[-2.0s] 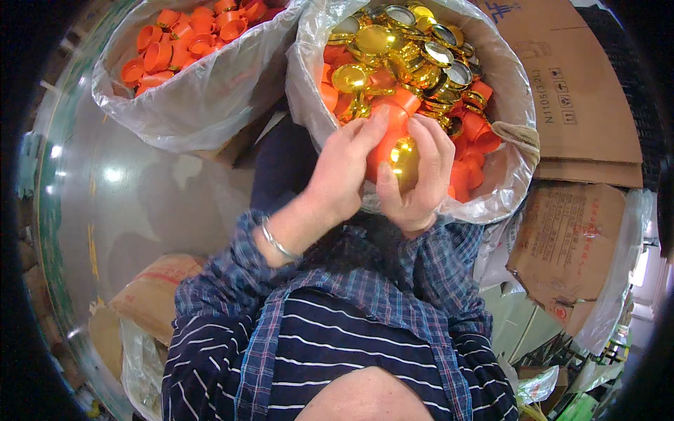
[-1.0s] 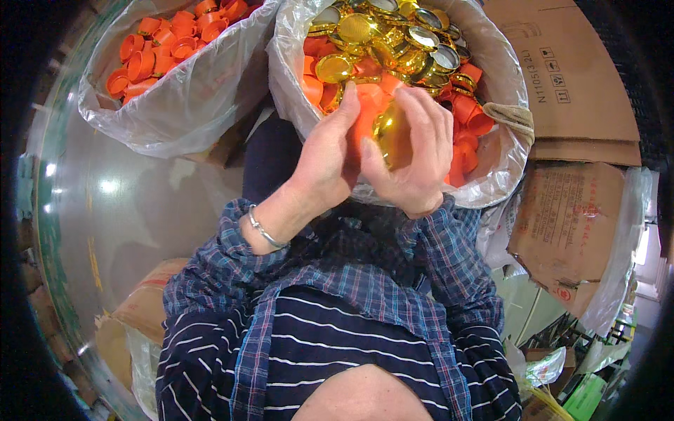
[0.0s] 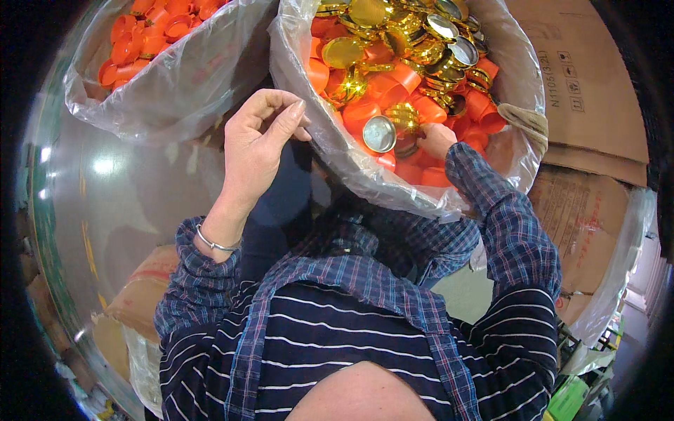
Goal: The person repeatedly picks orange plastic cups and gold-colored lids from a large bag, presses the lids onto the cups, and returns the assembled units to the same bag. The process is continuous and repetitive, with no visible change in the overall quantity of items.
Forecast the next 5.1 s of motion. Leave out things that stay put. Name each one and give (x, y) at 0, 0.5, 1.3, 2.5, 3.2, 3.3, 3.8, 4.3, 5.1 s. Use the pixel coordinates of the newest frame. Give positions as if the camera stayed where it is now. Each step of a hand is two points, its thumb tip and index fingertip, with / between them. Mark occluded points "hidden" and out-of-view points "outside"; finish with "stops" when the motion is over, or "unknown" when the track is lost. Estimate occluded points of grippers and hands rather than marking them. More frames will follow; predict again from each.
orange plastic cup: hidden (419, 131) (411, 128) (463, 123) (442, 149) (439, 157) (436, 140) (436, 139) (412, 137)
gold metal lid: hidden (443, 135) (492, 129) (486, 133) (474, 153) (468, 163) hidden hidden (441, 151)
left hand: (298, 105)/(302, 105) (431, 166)/(415, 86) (385, 118)/(403, 100) (436, 101)/(433, 104) (432, 110)/(451, 110) (430, 110)/(451, 111) (460, 153)/(451, 150) (460, 181)/(442, 151) (400, 90)/(425, 102)
right hand: (418, 140)/(423, 137) (458, 139)/(450, 129) (515, 128)/(523, 123) (461, 122)/(503, 108) (448, 153)/(483, 110) (440, 161)/(483, 115) (473, 144)/(463, 108) (471, 125)/(456, 105) (421, 143)/(454, 100)

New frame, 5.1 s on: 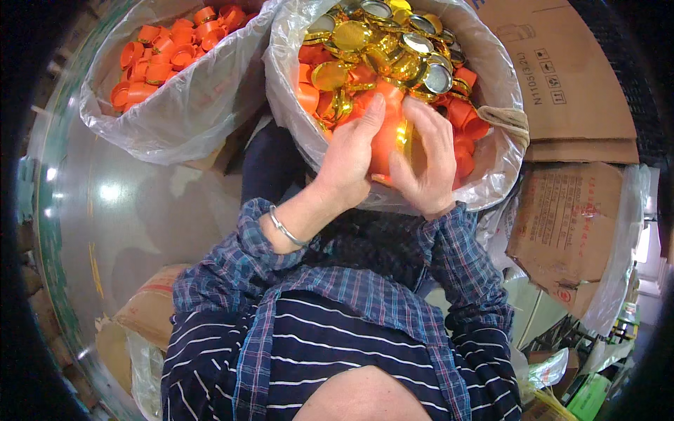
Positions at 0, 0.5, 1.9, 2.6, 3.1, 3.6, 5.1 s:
orange plastic cup: (385, 137) (347, 150) hidden hidden hidden hidden hidden
gold metal lid: (411, 145) (370, 161) hidden hidden hidden hidden hidden
orange plastic cup: hidden hidden (312, 69) (348, 128) (368, 143) (368, 138) (384, 133)
gold metal lid: hidden hidden hidden (381, 125) (395, 147) (392, 142) (416, 132)
left hand: (370, 99)/(397, 108) (330, 103)/(368, 110) (330, 108)/(320, 83) (323, 96)/(348, 86) (339, 115)/(367, 107) (359, 106)/(381, 115) (358, 98)/(381, 96)
right hand: (392, 141)/(416, 99) (346, 170)/(367, 113) (373, 99)/(379, 103) (395, 108)/(395, 77) (372, 158)/(397, 102) (382, 138)/(400, 100) (388, 123)/(407, 96)

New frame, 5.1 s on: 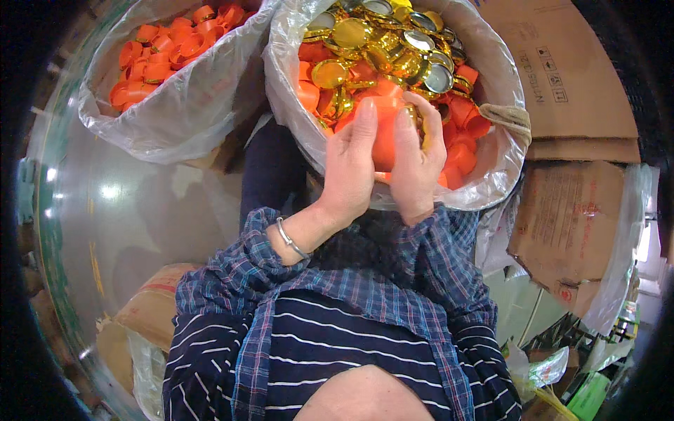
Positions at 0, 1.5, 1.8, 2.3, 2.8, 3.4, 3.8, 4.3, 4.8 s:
orange plastic cup: (385, 132) (259, 91) (145, 50) hidden hidden hidden hidden hidden hidden
gold metal lid: (418, 131) (232, 120) (164, 45) hidden hidden hidden hidden hidden hidden
orange plastic cup: hidden (450, 132) (451, 141) (344, 92) (323, 103) (380, 147) (381, 146) (376, 166) (386, 160)
gold metal lid: hidden hidden hidden hidden (406, 102) (417, 153) (415, 149) (398, 181) (401, 184)
left hand: (359, 96)/(382, 93) (207, 99)/(232, 68) (113, 45)/(118, 33) (326, 84)/(328, 73) (286, 87)/(306, 78) (362, 123)/(375, 117) (379, 138)/(376, 134) (372, 151)/(383, 139) (407, 203)/(377, 135)
right hand: (390, 122)/(409, 94) (467, 122)/(461, 127) (481, 126)/(476, 135) (386, 106)/(391, 111) (406, 117)/(410, 108) (393, 163)/(429, 106) (397, 153)/(419, 108) (416, 125)/(381, 121) (441, 130)/(398, 126)

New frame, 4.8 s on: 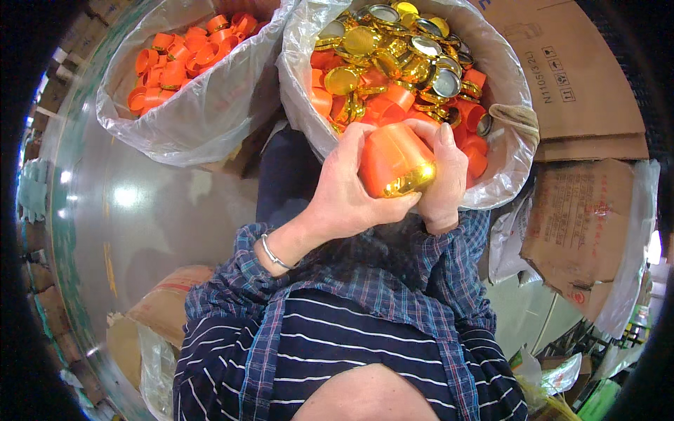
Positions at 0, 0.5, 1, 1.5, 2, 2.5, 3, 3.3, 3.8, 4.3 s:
orange plastic cup: (394, 158) (379, 134) (364, 143) (368, 140) (298, 79) hidden hidden hidden hidden hidden
gold metal lid: (409, 181) (414, 138) (390, 143) (390, 127) (324, 62) hidden hidden hidden hidden hidden
orange plastic cup: hidden hidden hidden hidden hidden hidden (410, 93) (348, 94) (359, 114) (386, 150)
gold metal lid: hidden hidden hidden hidden hidden hidden hidden hidden (442, 118) (412, 152)
left hand: (414, 199)/(385, 135) (376, 124)/(378, 118) (344, 100)/(376, 102) (338, 103)/(359, 97) (267, 53)/(291, 41) (297, 101)/(305, 93) (410, 113)/(405, 105) (317, 84)/(336, 74) (323, 96)/(349, 87) (361, 118)/(383, 110)
right hand: (445, 129)/(405, 126) (405, 136)/(418, 114) (365, 146)/(394, 105) (400, 107)/(376, 117) (427, 104)/(413, 115) (432, 202)/(434, 179) (436, 74)/(415, 73) (405, 173)/(411, 167) (446, 106)/(438, 95) (386, 163)/(417, 108)

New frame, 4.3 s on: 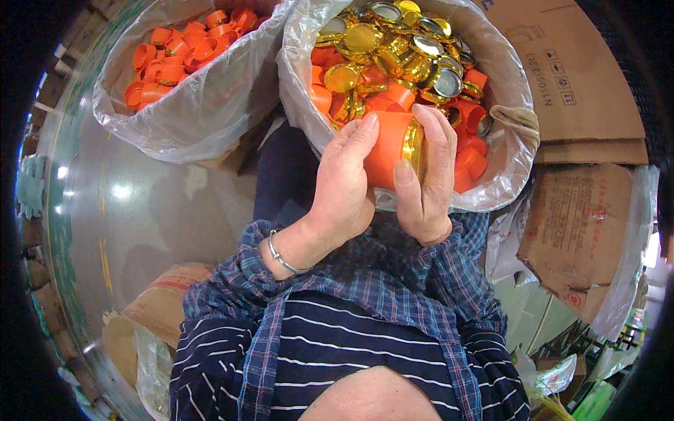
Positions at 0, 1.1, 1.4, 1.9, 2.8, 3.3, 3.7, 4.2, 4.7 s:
orange plastic cup: (388, 151) (407, 163) (403, 150) (398, 145) hidden hidden hidden hidden hidden
gold metal lid: (415, 154) (423, 187) (428, 163) (429, 145) hidden hidden hidden hidden hidden
orange plastic cup: hidden hidden hidden hidden hidden hidden (383, 106) (368, 151) (387, 166)
gold metal lid: hidden hidden hidden hidden hidden (386, 146) (425, 108) (435, 152) (415, 171)
left hand: (363, 118)/(385, 110) (422, 203)/(405, 138) (400, 154)/(407, 140) (389, 134)/(403, 135) (271, 96)/(275, 91) (276, 125)/(282, 120) (293, 121)/(319, 124) (342, 118)/(367, 110) (362, 131)/(390, 128)
right hand: (388, 164)/(421, 109) (446, 129)/(418, 130) (454, 125)/(417, 116) (416, 136)/(426, 113) (396, 166)/(399, 153) (389, 133)/(384, 138) (426, 98)/(412, 91) (442, 144)/(443, 136) (404, 191)/(422, 125)

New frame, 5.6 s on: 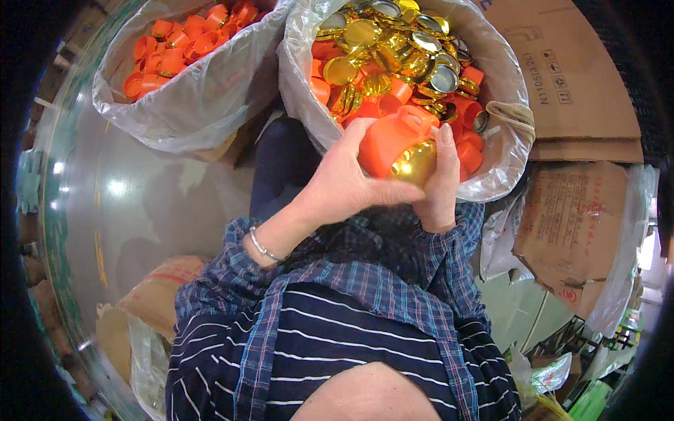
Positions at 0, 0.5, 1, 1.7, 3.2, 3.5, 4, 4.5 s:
orange plastic cup: (395, 145) (403, 154) (396, 143) (400, 121) (378, 151) (384, 154) (371, 142) (268, 79)
gold metal lid: (415, 165) (424, 174) (433, 148) hidden (390, 178) (399, 178) (403, 142) (296, 87)
left hand: (415, 180)/(394, 129) (420, 193)/(403, 141) (394, 147)/(407, 138) (404, 163)/(395, 128) (395, 192)/(377, 121) (400, 192)/(385, 130) (366, 130)/(369, 124) (228, 53)/(259, 47)
right hand: (435, 129)/(409, 119) (460, 128)/(412, 124) (421, 136)/(425, 117) (415, 124)/(417, 94) (404, 120)/(386, 119) (410, 123)/(388, 124) (391, 131)/(402, 113) (346, 142)/(371, 76)

